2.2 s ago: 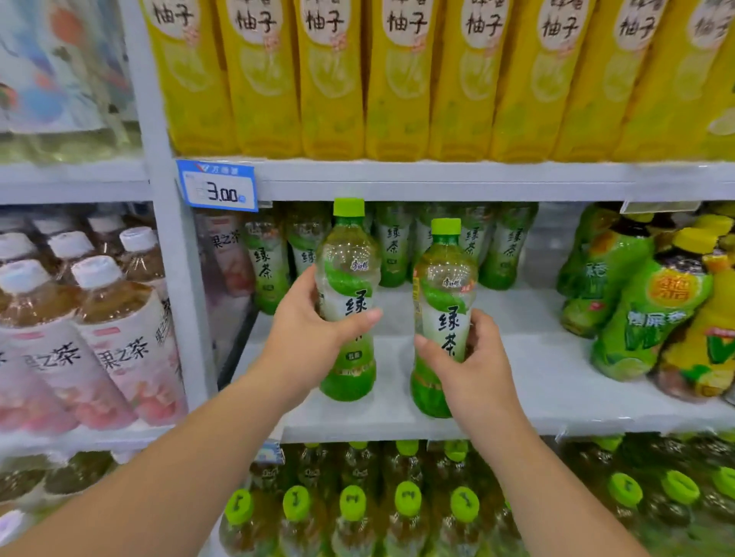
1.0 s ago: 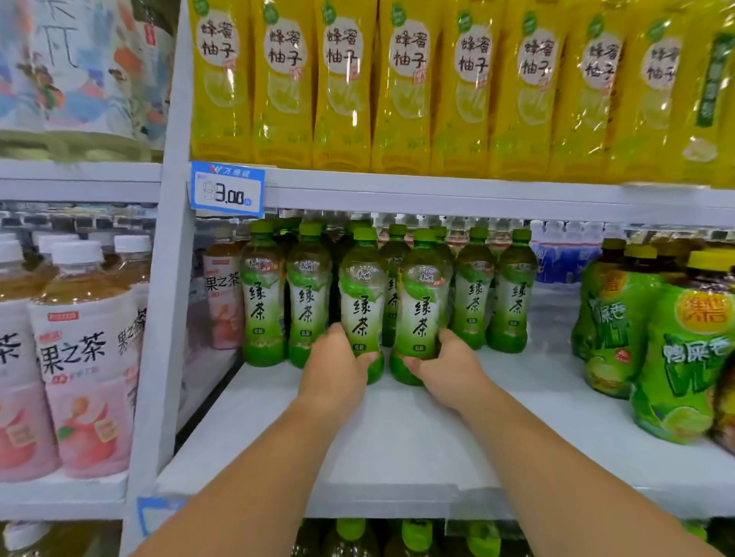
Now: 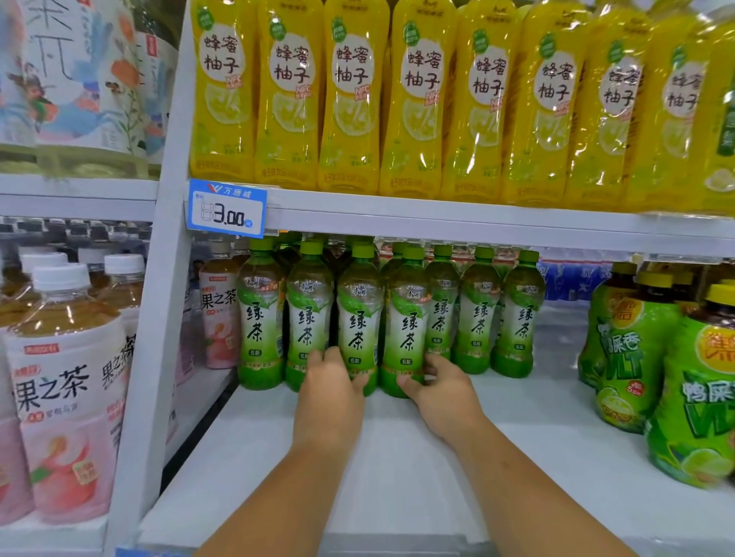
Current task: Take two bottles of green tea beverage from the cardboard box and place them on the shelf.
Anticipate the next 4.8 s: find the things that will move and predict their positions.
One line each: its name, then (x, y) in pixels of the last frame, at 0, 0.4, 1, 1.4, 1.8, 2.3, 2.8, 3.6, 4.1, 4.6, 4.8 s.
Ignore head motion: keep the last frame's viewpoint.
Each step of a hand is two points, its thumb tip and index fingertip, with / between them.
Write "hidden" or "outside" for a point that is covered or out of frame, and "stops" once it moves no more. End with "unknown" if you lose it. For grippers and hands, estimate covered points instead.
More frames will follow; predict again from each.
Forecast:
left hand: (364, 369)/(344, 356) (360, 367)/(342, 362) (363, 365)/(340, 358) (362, 361)/(347, 357) (369, 394)/(359, 392) (418, 444)/(383, 467) unknown
right hand: (398, 377)/(409, 357) (396, 374)/(405, 365) (396, 373)/(408, 370) (417, 362)/(431, 363) (435, 394)/(444, 388) (593, 474)/(573, 476) unknown

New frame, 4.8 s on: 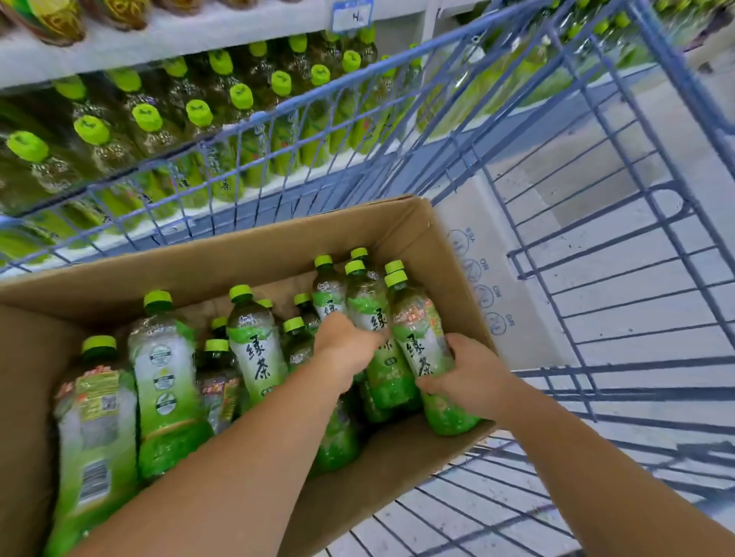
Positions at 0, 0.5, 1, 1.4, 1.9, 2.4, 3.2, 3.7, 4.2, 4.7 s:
green tea bottle: (378, 339) (370, 353) (290, 351) (82, 374) outside hidden outside outside outside outside
green tea bottle: (425, 350) (425, 353) (382, 354) (207, 369) outside outside outside outside outside outside
left hand: (393, 327)/(364, 334) (380, 355)/(365, 344) (293, 326)/(293, 318) (120, 360)/(115, 333) outside unknown
right hand: (417, 381)/(429, 355) (417, 378)/(410, 354) (369, 346)/(364, 340) (162, 369)/(216, 343) outside outside outside outside outside outside

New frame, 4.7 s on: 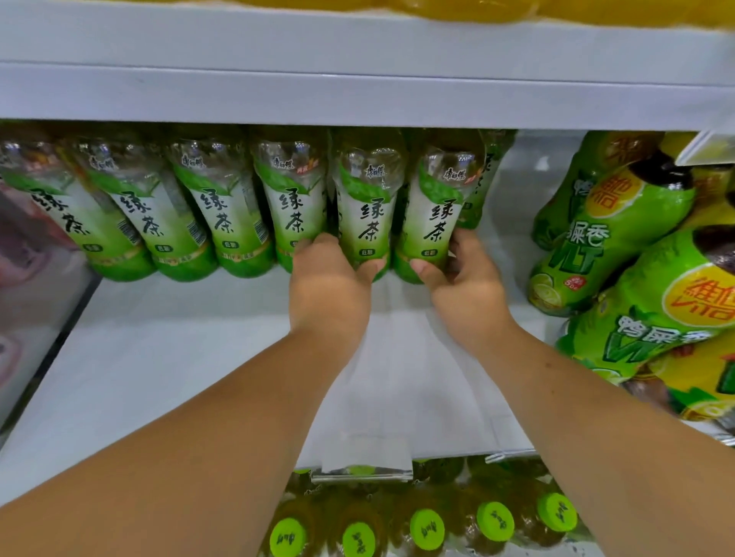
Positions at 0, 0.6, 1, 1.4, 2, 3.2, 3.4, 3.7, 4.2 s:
left hand: (381, 254)/(348, 258) (366, 261)/(345, 270) (365, 260)/(349, 281) (363, 261)/(350, 286) (356, 270)/(341, 263) unknown
right hand: (412, 262)/(431, 234) (409, 272)/(429, 227) (403, 264)/(428, 228) (408, 264)/(435, 230) (415, 256)/(419, 250) unknown

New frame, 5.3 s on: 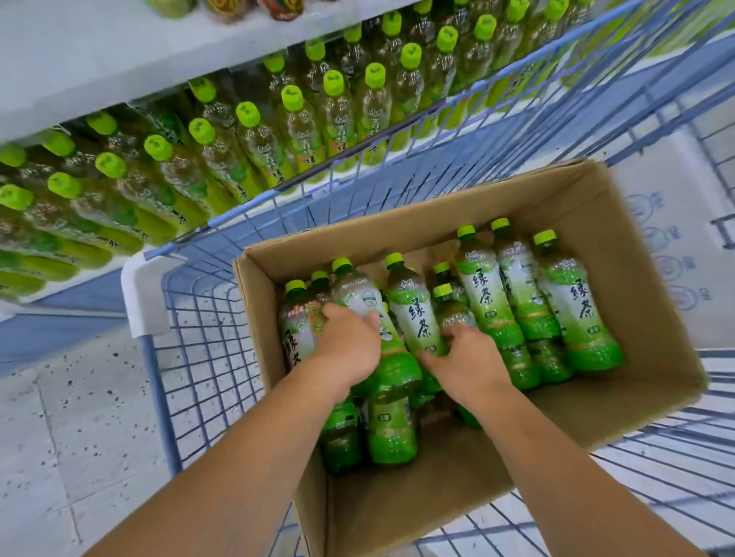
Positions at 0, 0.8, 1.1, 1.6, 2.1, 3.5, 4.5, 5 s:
green tea bottle: (373, 325) (383, 334) (372, 335) (362, 337) (282, 327) outside outside outside
green tea bottle: (415, 316) (415, 317) (412, 319) (415, 339) (404, 361) outside outside outside
left hand: (366, 311)/(332, 309) (402, 327)/(391, 328) (396, 331)/(354, 321) (386, 346)/(369, 338) (322, 359)/(302, 319) outside outside outside
right hand: (416, 349)/(436, 342) (417, 356)/(434, 338) (407, 355)/(434, 345) (410, 362)/(421, 353) (377, 401)/(405, 363) outside outside outside

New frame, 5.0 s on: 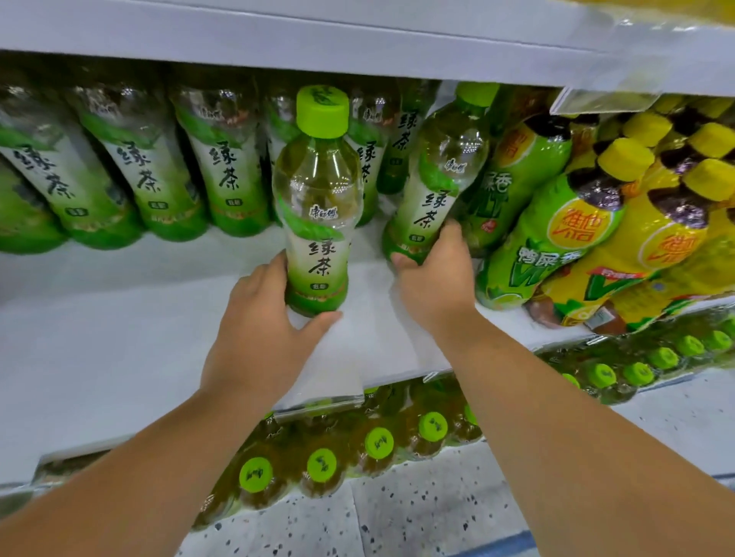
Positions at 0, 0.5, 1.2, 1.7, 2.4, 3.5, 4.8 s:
green tea bottle: (318, 207) (318, 208) (318, 206) (306, 212) (3, 211) outside hidden
green tea bottle: (438, 181) (422, 162) (417, 160) (413, 173) stops
left hand: (338, 309)/(302, 265) (338, 310)/(301, 264) (340, 308)/(303, 264) (329, 309)/(294, 264) (85, 316)/(34, 293) (11, 305)/outside unknown
right hand: (395, 255)/(427, 226) (391, 226)/(414, 203) (387, 220)/(409, 191) (331, 291)/(331, 255) (30, 299)/(47, 269) outside/(27, 245) unknown

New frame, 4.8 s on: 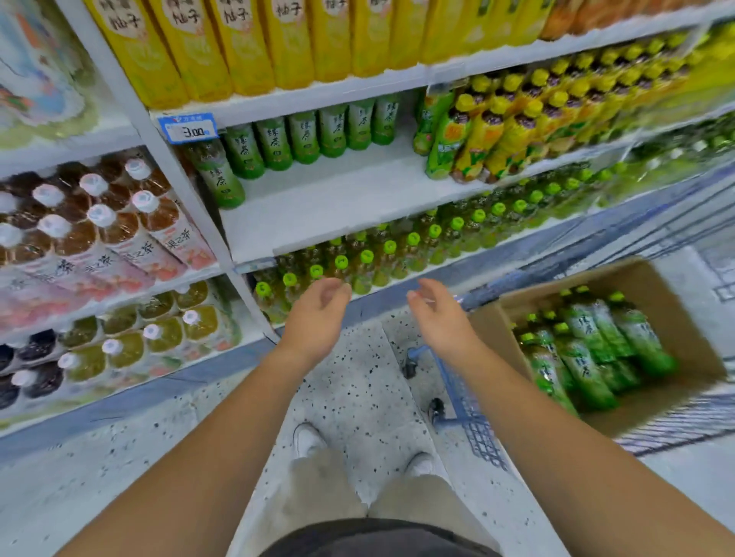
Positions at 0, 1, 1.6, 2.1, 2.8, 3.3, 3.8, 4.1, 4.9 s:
green tea bottle: hidden (547, 379) (547, 379) (548, 378) (552, 384) (583, 373) (541, 334) (442, 294) (290, 197)
green tea bottle: hidden (596, 361) (596, 361) (589, 363) (584, 368) (608, 360) (590, 329) (524, 287) (360, 193)
left hand: (353, 284)/(346, 280) (599, 360)/(574, 361) (597, 367)/(593, 381) (566, 389)/(543, 396) (576, 391)/(564, 391) (606, 388)/(604, 379) (559, 358)/(547, 335) (467, 318)/(451, 298) (315, 217)/(290, 199)
right hand: (415, 293)/(424, 279) (676, 384)/(665, 378) (654, 365)/(650, 366) (606, 371)/(609, 377) (581, 380)/(585, 381) (601, 367)/(601, 366) (573, 335)/(572, 332) (510, 298)/(513, 293) (351, 207)/(357, 194)

